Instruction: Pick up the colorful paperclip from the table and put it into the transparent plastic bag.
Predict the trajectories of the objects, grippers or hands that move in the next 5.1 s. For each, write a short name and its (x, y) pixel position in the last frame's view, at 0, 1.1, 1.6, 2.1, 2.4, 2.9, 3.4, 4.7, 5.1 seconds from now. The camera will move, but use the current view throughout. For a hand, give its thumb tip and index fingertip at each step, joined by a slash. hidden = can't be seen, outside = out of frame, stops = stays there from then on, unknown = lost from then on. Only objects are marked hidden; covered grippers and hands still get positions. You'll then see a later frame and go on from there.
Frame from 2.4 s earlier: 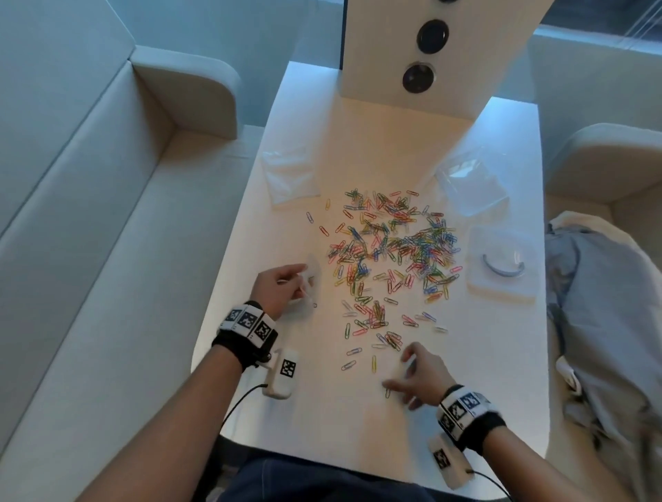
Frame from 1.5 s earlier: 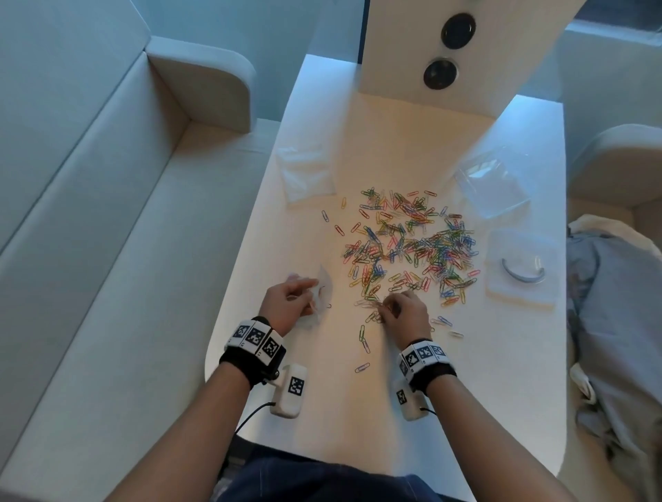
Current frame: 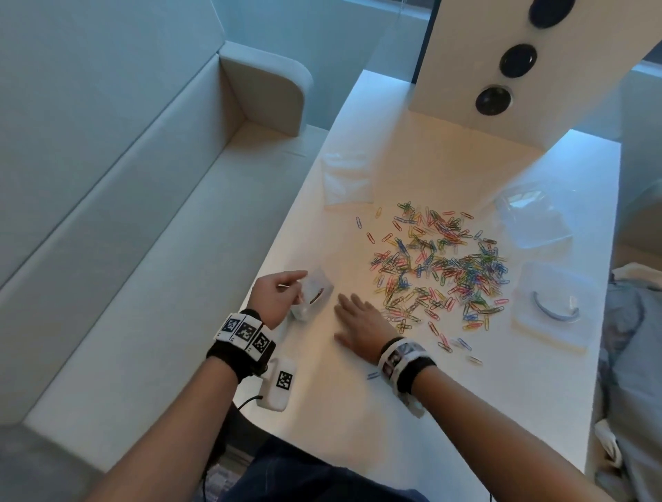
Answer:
small transparent plastic bag: (312, 295) (352, 306) (385, 318) (371, 294) (363, 297) (376, 296) (390, 310) (356, 282) (378, 283)
left hand: (296, 286)/(303, 275) (353, 306)/(366, 297) (392, 306)/(399, 306) (365, 288)/(374, 280) (363, 275)/(368, 265) (371, 288)/(380, 280) (394, 293)/(403, 287) (352, 265)/(363, 259) (379, 276)/(381, 271)
right hand: (337, 333)/(338, 302) (439, 307)/(438, 302) (397, 319)/(391, 307) (438, 350)/(490, 333) (422, 316)/(453, 296) (435, 299)/(437, 297) (402, 299)/(402, 296) (483, 272)/(475, 269) (485, 274)/(482, 266)

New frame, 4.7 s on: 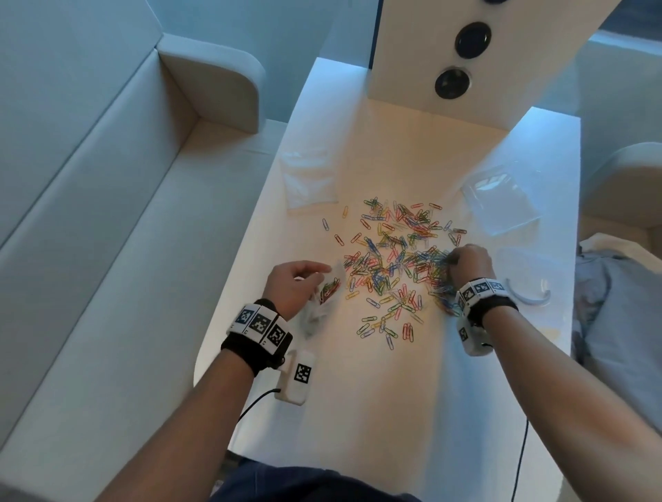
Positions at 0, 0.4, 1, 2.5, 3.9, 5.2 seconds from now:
small transparent plastic bag: (324, 295) (347, 292) (373, 313) (360, 304) (360, 313) (350, 300)
left hand: (318, 277)/(328, 270) (347, 285)/(350, 279) (374, 296)/(380, 291) (346, 299)/(355, 289) (349, 307)/(359, 297) (348, 294)/(357, 285)
right hand: (454, 264)/(447, 262) (456, 270)/(452, 261) (385, 312)/(381, 295) (431, 292)/(436, 292) (427, 340)/(459, 317) (403, 291)/(399, 281)

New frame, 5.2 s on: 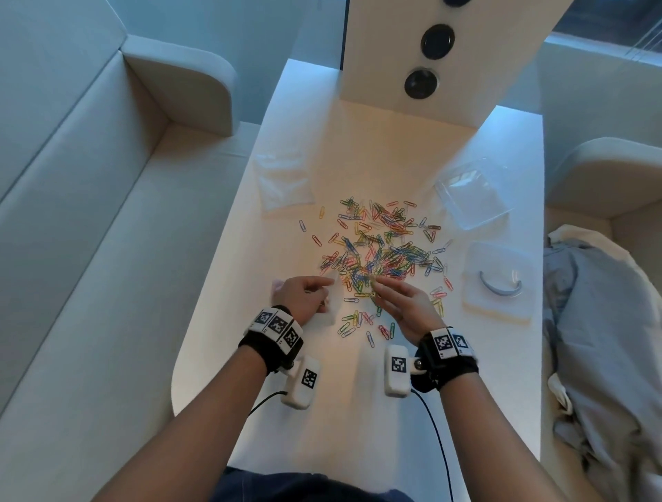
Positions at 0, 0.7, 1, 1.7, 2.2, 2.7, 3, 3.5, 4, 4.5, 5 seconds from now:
small transparent plastic bag: (329, 300) (337, 303) (337, 303) (298, 289) (264, 262) (301, 279) (335, 285) (346, 287) (346, 285) (316, 282) (300, 273)
left hand: (326, 294)/(335, 285) (339, 292)/(348, 286) (332, 292)/(341, 284) (288, 265)/(293, 251) (256, 249)/(263, 237) (297, 273)/(305, 262) (332, 279)/(336, 274) (344, 279)/(350, 274) (340, 277)/(347, 271) (314, 258)/(322, 250) (297, 253)/(305, 247)
right hand: (381, 288)/(376, 279) (343, 290)/(341, 291) (346, 297)/(344, 292) (365, 232)/(366, 225) (344, 224)/(343, 209) (375, 235)/(376, 229) (357, 268)/(351, 261) (352, 279)/(350, 277) (351, 284)/(353, 282) (385, 219)/(378, 208) (409, 226)/(410, 215)

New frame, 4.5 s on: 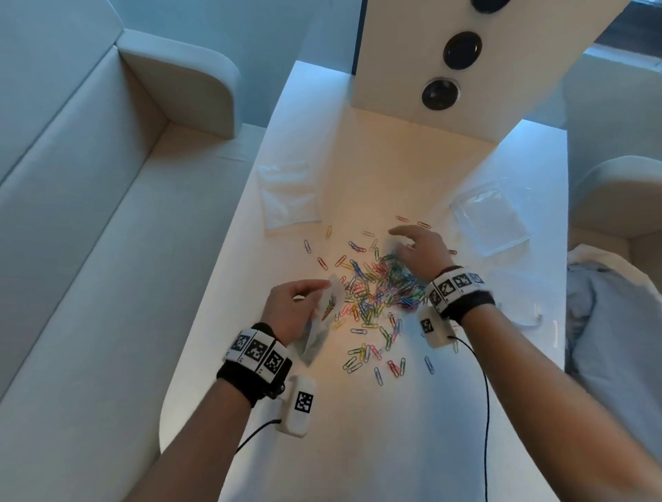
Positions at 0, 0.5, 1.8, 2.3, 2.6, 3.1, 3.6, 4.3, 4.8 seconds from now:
small transparent plastic bag: (322, 318) (304, 306) (349, 332) (348, 323) (333, 324) (335, 326) (337, 342) (352, 348) (352, 354)
left hand: (320, 291)/(330, 282) (301, 284)/(310, 277) (349, 317)/(357, 311) (349, 312)/(356, 303) (331, 304)/(340, 295) (330, 312)/(340, 304) (330, 330)/(343, 323) (347, 338)/(353, 333) (350, 346)/(357, 340)
right hand: (398, 245)/(390, 232) (422, 250)/(423, 237) (362, 331)/(353, 317) (353, 320)/(348, 326) (395, 254)/(392, 246) (421, 287)/(430, 280) (421, 315)/(417, 316) (367, 344)/(363, 337) (364, 353)/(352, 354)

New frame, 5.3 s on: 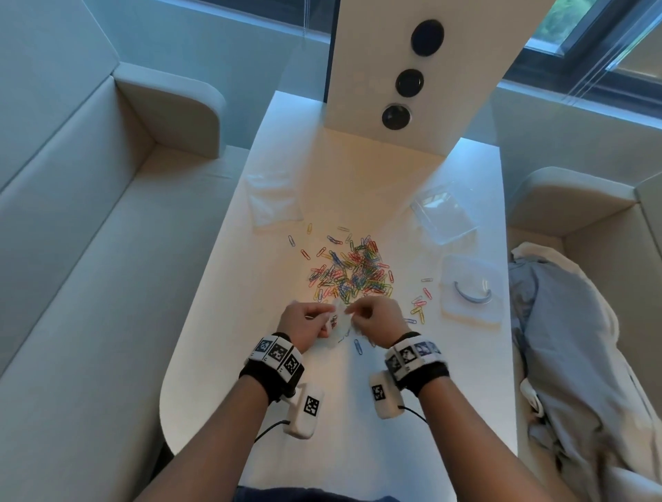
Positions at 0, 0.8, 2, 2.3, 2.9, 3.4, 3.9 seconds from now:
small transparent plastic bag: (336, 324) (289, 303) (335, 323) (324, 314) (312, 316) (325, 315) (334, 323)
left hand: (325, 315)/(332, 310) (282, 285)/(291, 276) (335, 306)/(342, 301) (316, 303)/(324, 297) (302, 306)/(310, 301) (315, 308)/(323, 302) (337, 310)/(342, 304)
right hand: (356, 316)/(347, 314) (374, 287)/(374, 283) (351, 311)/(341, 312) (387, 282)/(409, 272) (369, 274)/(366, 271) (378, 295)/(373, 288) (346, 315)/(341, 304)

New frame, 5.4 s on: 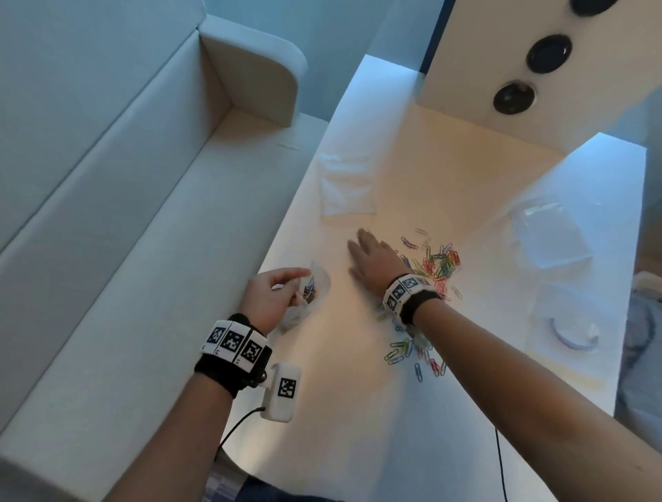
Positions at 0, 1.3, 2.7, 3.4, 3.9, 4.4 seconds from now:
small transparent plastic bag: (306, 295) (351, 311) (364, 306) (370, 323) (378, 327) (383, 326)
left hand: (296, 280)/(307, 273) (367, 307)/(371, 296) (360, 300)/(373, 290) (372, 316)/(383, 310) (376, 325)/(386, 320) (383, 323)/(394, 321)
right hand: (352, 267)/(353, 238) (385, 309)/(378, 302) (442, 285)/(434, 265) (437, 308)/(427, 298) (392, 339)/(387, 324) (400, 332)/(387, 327)

